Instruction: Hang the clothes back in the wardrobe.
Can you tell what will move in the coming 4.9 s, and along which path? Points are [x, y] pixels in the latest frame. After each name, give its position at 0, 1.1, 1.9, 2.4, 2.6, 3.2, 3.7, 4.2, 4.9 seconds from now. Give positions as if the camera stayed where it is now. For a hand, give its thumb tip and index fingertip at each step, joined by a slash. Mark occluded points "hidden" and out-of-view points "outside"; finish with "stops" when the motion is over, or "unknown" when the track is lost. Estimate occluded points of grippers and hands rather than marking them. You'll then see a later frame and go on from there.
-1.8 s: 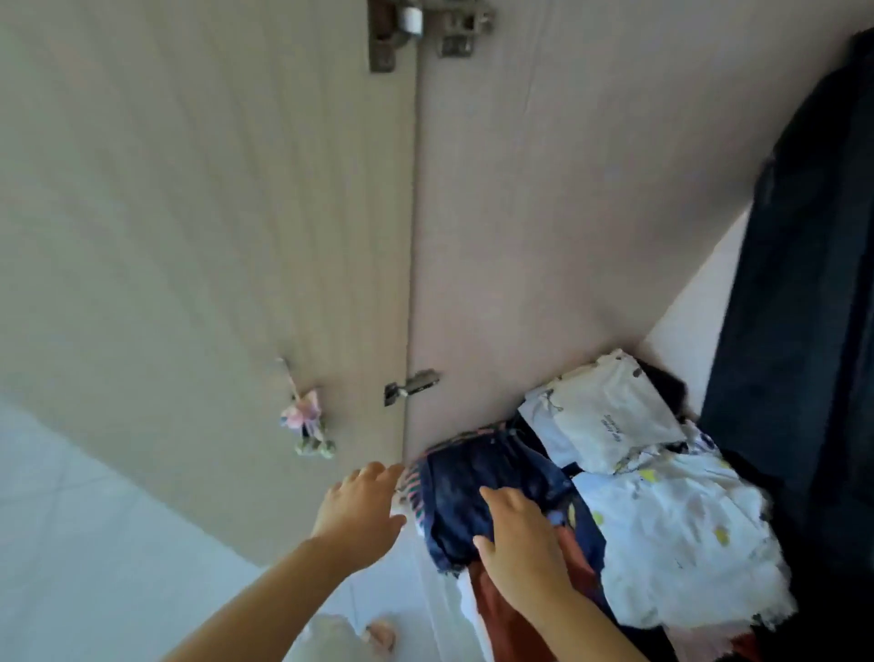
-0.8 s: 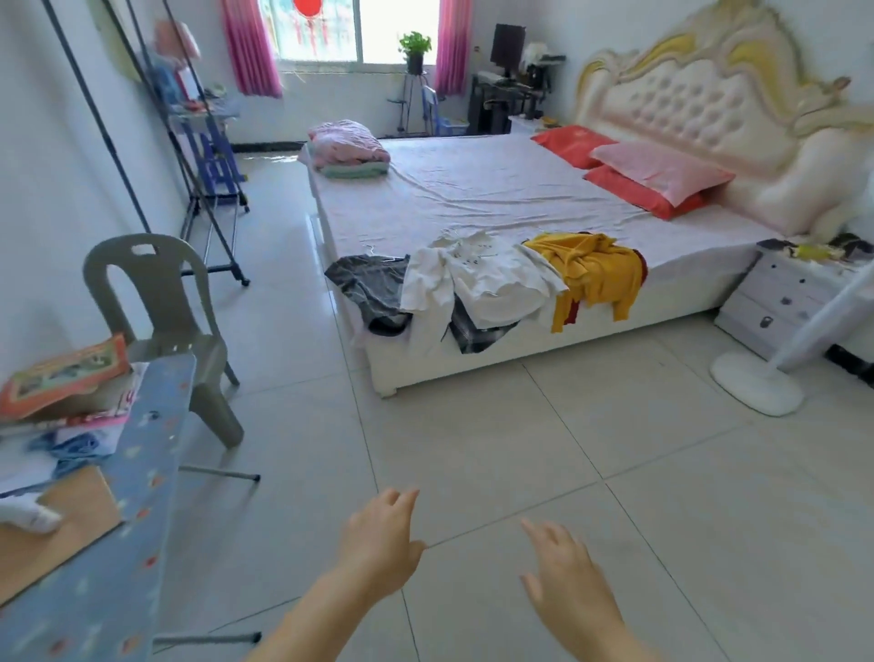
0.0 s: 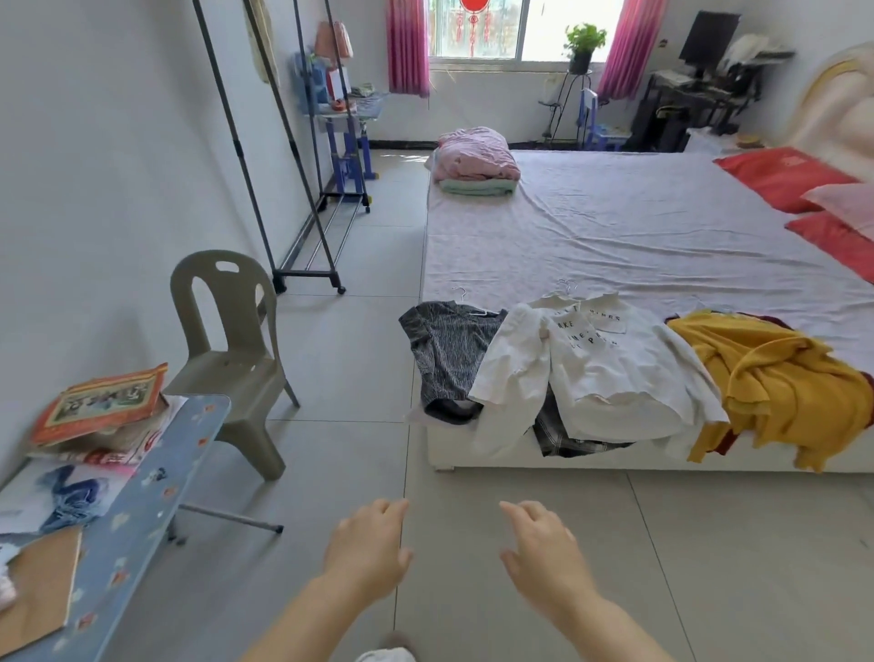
dark gray speckled T-shirt on hanger: [448, 355] [448, 355] [461, 361] [450, 304] [453, 277] [518, 221] [617, 357] outside hidden
left hand: [413, 538]/[407, 489] [436, 291]/[431, 281] [436, 308]/[435, 300] [449, 254]/[446, 242] [445, 245]/[450, 222] [533, 167]/[549, 153] [689, 275]/[736, 244] unknown
right hand: [501, 538]/[497, 490] [472, 292]/[470, 287] [472, 306]/[475, 305] [461, 260]/[460, 260] [462, 230]/[461, 229] [550, 194]/[560, 170] [700, 340]/[767, 286] unknown

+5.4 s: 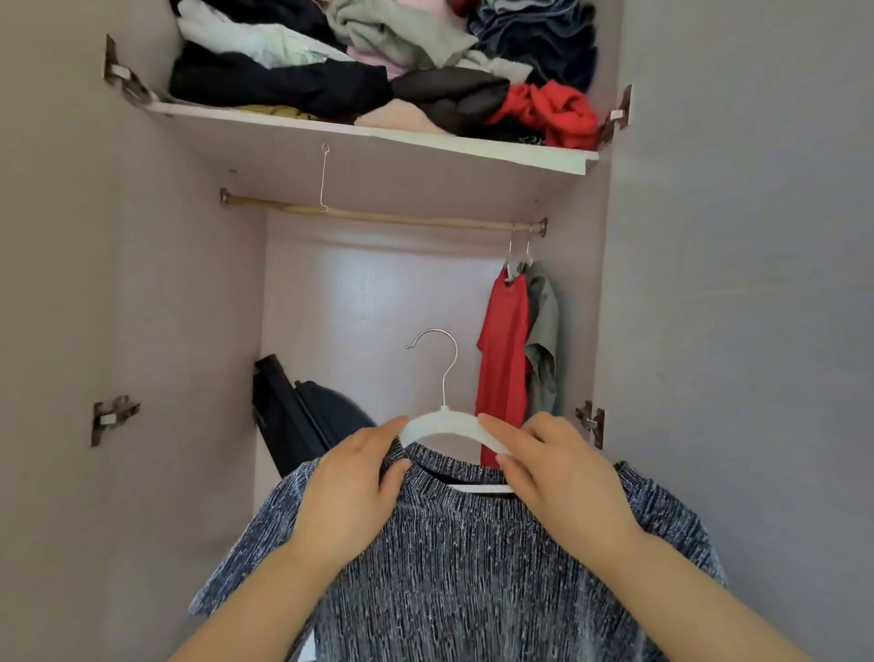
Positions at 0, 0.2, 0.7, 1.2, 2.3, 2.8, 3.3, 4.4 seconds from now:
dark gray speckled T-shirt on hanger: [448, 580] [434, 498] [429, 367] [468, 318] [481, 343] hidden hidden hidden
left hand: [406, 454]/[406, 408] [406, 406]/[407, 370] [407, 326]/[411, 302] [413, 284]/[412, 263] [375, 394]/[373, 371] [235, 616]/[219, 596] outside unknown
right hand: [502, 468]/[480, 421] [475, 401]/[465, 375] [457, 310]/[450, 288] [501, 255]/[493, 243] [409, 409]/[409, 392] [288, 582]/[281, 563] outside unknown

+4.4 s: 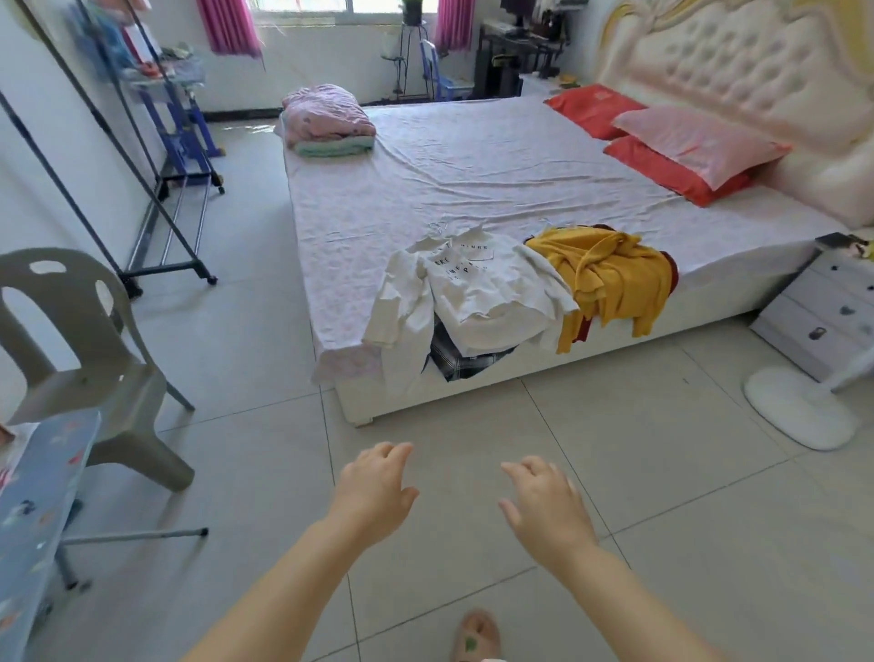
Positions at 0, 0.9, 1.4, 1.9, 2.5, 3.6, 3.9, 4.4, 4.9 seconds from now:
white shirt with black lettering on hanger: [475, 293] [475, 293] [475, 293] [457, 304] [454, 298] [560, 253] [626, 345] outside hidden
left hand: [417, 477]/[410, 433] [434, 240]/[429, 228] [427, 205]/[420, 201] [424, 212]/[414, 208] [431, 215]/[423, 210] [558, 153]/[569, 159] [652, 229]/[675, 216] outside unknown
right hand: [497, 488]/[498, 451] [478, 242]/[477, 236] [467, 208]/[465, 207] [450, 218]/[451, 221] [456, 224]/[454, 223] [585, 186]/[594, 162] [658, 275]/[706, 226] unknown

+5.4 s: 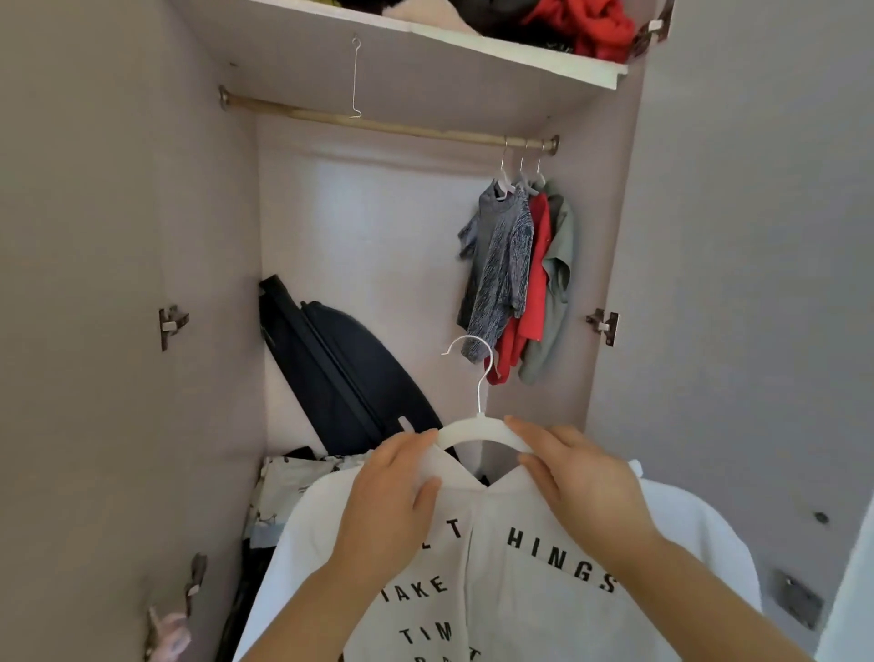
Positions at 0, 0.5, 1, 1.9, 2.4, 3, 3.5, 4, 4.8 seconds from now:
white shirt with black lettering on hanger: [471, 587] [457, 400] [439, 294] [469, 240] [475, 250] [471, 276] hidden hidden hidden
left hand: [434, 468]/[434, 418] [427, 335]/[427, 310] [397, 253]/[394, 229] [409, 219]/[407, 196] [421, 230]/[420, 207] [370, 330]/[365, 311] [283, 497]/[266, 484] outside unknown
right hand: [524, 449]/[504, 404] [486, 315]/[473, 290] [467, 220]/[461, 210] [499, 165]/[498, 155] [498, 180]/[500, 170] [415, 357]/[411, 336] [322, 480]/[310, 468] [271, 661]/outside unknown

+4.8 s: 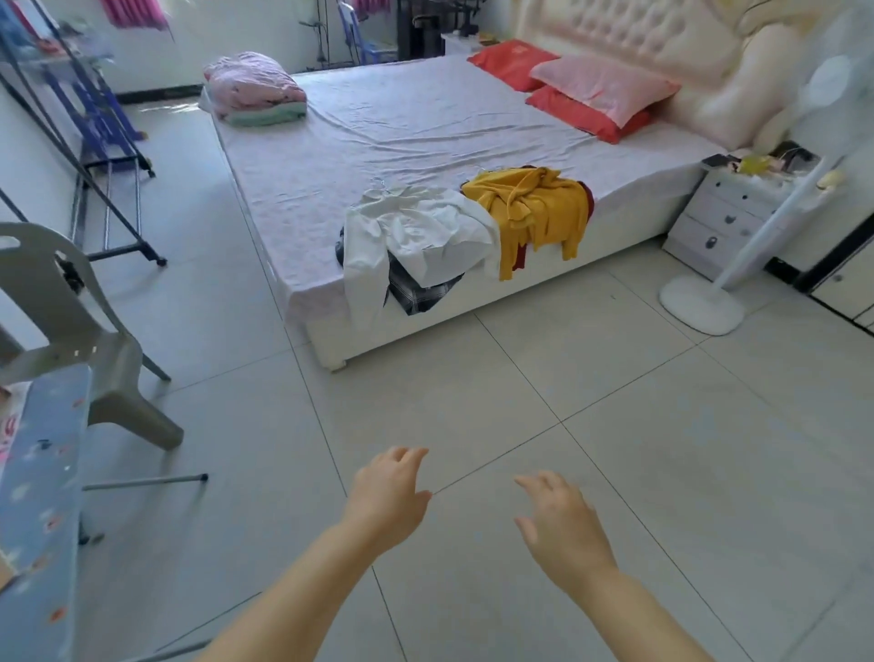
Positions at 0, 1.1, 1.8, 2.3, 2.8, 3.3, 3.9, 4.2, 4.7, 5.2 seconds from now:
plain white collared shirt on hanger: [417, 239] [417, 239] [417, 239] [404, 247] [406, 240] [388, 177] [341, 230] [333, 330] [365, 562] outside
left hand: [430, 479]/[425, 434] [382, 206]/[377, 198] [366, 149]/[357, 146] [364, 179]/[354, 176] [369, 176]/[360, 174] [359, 122]/[347, 122] [329, 166]/[313, 165] [334, 249]/[318, 256] [458, 489]/[470, 557] unknown
right hand: [513, 504]/[510, 465] [437, 200]/[434, 193] [401, 153]/[396, 154] [387, 181]/[385, 184] [386, 177]/[385, 178] [364, 119]/[365, 111] [323, 165]/[307, 150] [312, 238]/[292, 224] [305, 457]/[304, 493] unknown

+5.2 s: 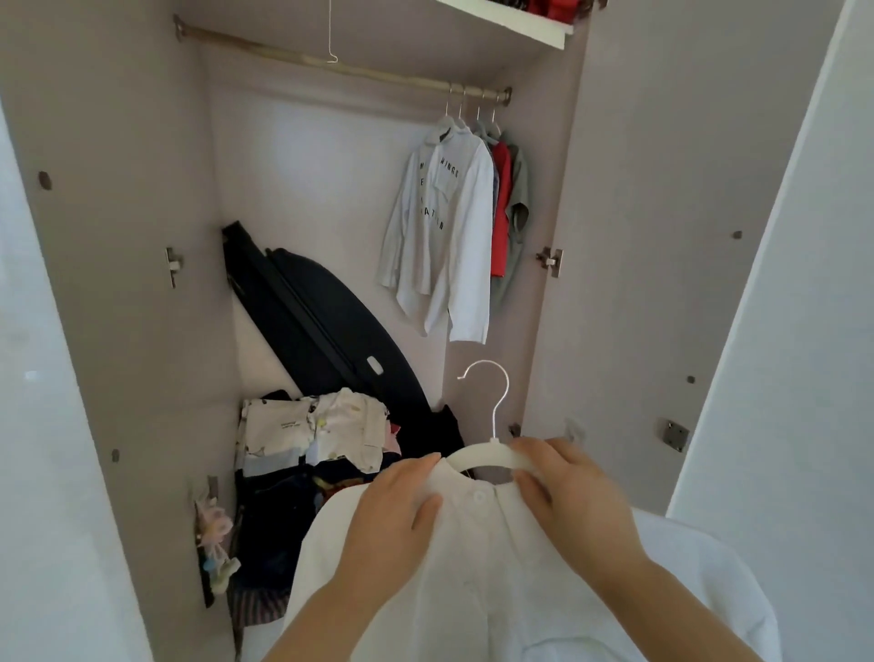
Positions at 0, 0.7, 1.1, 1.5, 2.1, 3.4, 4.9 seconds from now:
plain white collared shirt on hanger: [489, 580] [438, 349] [413, 265] [403, 211] [417, 190] [385, 284] hidden
left hand: [434, 485]/[438, 440] [402, 294]/[401, 270] [372, 207]/[367, 187] [357, 163]/[353, 141] [366, 159]/[364, 138] [308, 389]/[293, 377] outside
right hand: [517, 467]/[503, 439] [449, 274]/[440, 261] [423, 190]/[419, 181] [426, 133]/[420, 122] [438, 118]/[436, 107] [334, 378]/[324, 367] outside

